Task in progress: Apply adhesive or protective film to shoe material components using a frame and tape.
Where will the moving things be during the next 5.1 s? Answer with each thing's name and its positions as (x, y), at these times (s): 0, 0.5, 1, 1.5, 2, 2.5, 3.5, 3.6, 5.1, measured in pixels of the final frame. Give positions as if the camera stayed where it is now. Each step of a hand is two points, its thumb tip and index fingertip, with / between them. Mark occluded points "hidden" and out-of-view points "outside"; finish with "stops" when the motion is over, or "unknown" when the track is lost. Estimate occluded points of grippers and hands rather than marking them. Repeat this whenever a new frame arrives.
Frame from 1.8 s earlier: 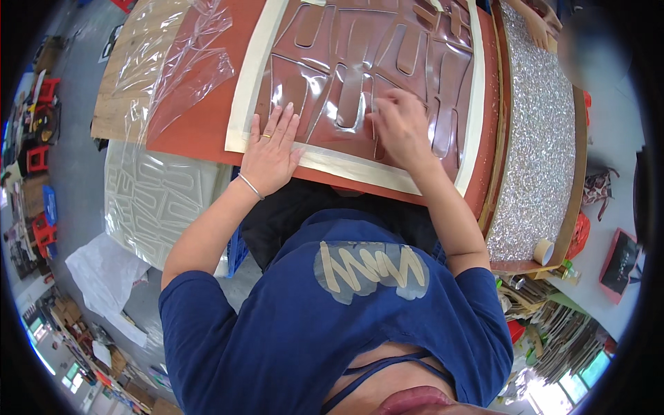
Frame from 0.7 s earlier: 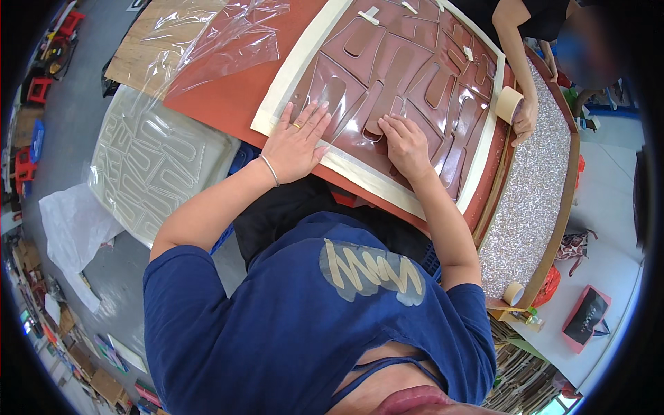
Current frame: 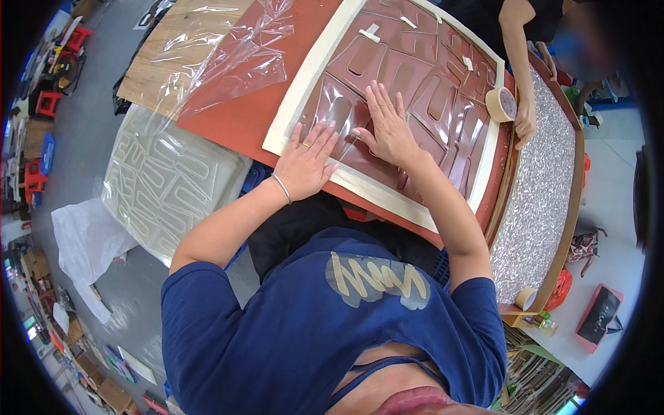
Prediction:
clear film sheet with masking-tape border: (399, 91) (399, 91) (399, 91) (399, 91) (399, 91) (399, 91) (411, 101) (415, 101) (550, 201)
left hand: (333, 165)/(334, 134) (344, 156)/(337, 133) (370, 94)/(354, 62) unknown
right hand: (359, 129)/(366, 94) (339, 86)/(349, 64) (435, 73)/(461, 63) (466, 120)/(478, 110) (415, 159)/(438, 136) (392, 126)/(414, 101) (440, 206)/(465, 193) (441, 206)/(465, 194) (532, 275)/(533, 274)

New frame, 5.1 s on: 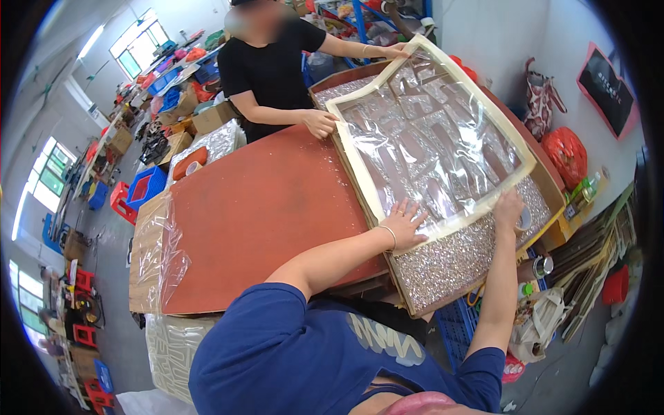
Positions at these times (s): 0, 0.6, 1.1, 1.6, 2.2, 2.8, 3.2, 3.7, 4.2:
clear film sheet with masking-tape border: (427, 140) (421, 156) stops
roll of beige masking tape: (522, 217) (514, 211) (465, 186) (511, 174) (447, 165) (468, 143) (421, 154) (445, 127) (435, 129)
left hand: (427, 238)/(424, 214) (423, 239)/(422, 215) (423, 251)/(428, 227) (420, 248)/(430, 230) unknown
right hand: (505, 195)/(507, 193) (506, 208)/(523, 199) (462, 197)/(471, 178) (497, 177)/(507, 176) (450, 169)/(458, 155) (462, 151)/(470, 141) (419, 164)/(426, 142) (437, 134)/(446, 131) (432, 133)/(443, 124)

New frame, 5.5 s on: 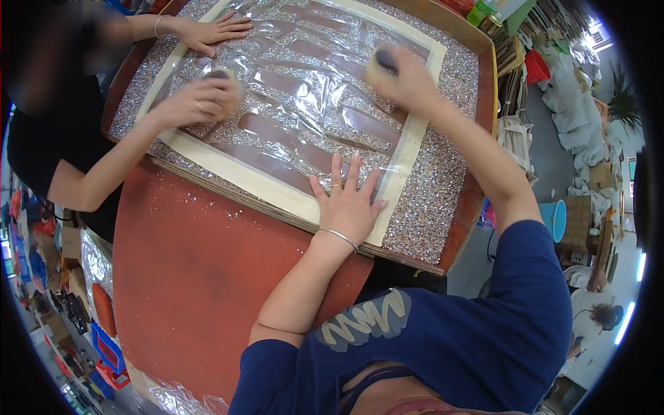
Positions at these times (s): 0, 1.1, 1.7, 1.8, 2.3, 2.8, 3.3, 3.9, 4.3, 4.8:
roll of beige masking tape: (385, 67) (364, 131) (296, 131) (270, 127) (269, 123) (257, 87) (339, 120) (334, 118) (319, 113) (316, 146)
left hand: (381, 202)/(374, 169) (386, 198)/(376, 168) (386, 197)/(381, 169) (389, 199)/(385, 170) (395, 201)/(394, 172) (392, 200)/(393, 171) (389, 200)/(393, 171) (317, 165)/(305, 151) (313, 164)/(297, 137) (294, 160)/(280, 136)
right hand: (375, 89)/(382, 58) (361, 150)/(343, 101) (295, 151)/(271, 100) (273, 149)/(252, 99) (274, 141)/(249, 95) (256, 113)/(248, 67) (344, 141)/(327, 90) (338, 139)/(328, 89) (324, 144)/(320, 92) (321, 174)/(317, 122)

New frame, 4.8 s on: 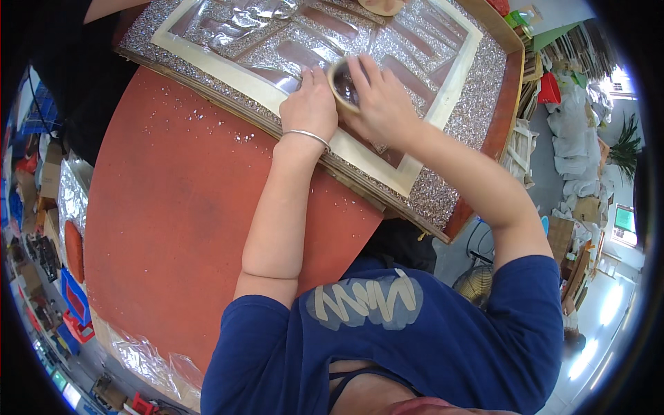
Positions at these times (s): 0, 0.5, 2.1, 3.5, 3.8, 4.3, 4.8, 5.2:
roll of beige masking tape: (349, 85) (363, 99) (450, 21) (333, 14) (388, 0) (443, 31) outside (317, 34)
left hand: (320, 95)/(309, 70) (324, 104)/(316, 67) (375, 144)/(389, 122) (383, 157)/(390, 130) (380, 157)/(389, 127) (378, 155)/(386, 123) (388, 155)/(396, 123) (369, 151)/(378, 117)
right hand: (345, 115)/(356, 61) (359, 121)/(373, 69) (437, 26)/(460, 11) (328, 31)/outside (378, 7)/outside (434, 36)/(445, 23) outside (307, 65)/(316, 14)

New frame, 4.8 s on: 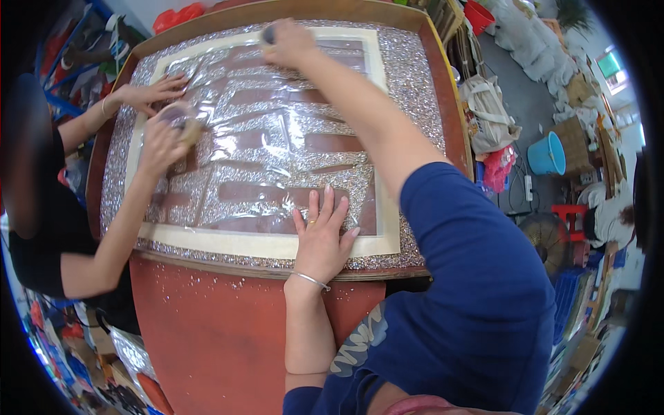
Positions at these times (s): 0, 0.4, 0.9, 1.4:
roll of beige masking tape: (272, 39) (227, 172) (362, 138) (362, 138)
left hand: (354, 231)/(344, 198) (336, 238)/(326, 203) (312, 227)/(305, 207) (288, 229)/(284, 222)
right hand: (263, 47)/(279, 28) (240, 201)/(215, 154) (458, 83)/(455, 78) (426, 113)/(426, 107)

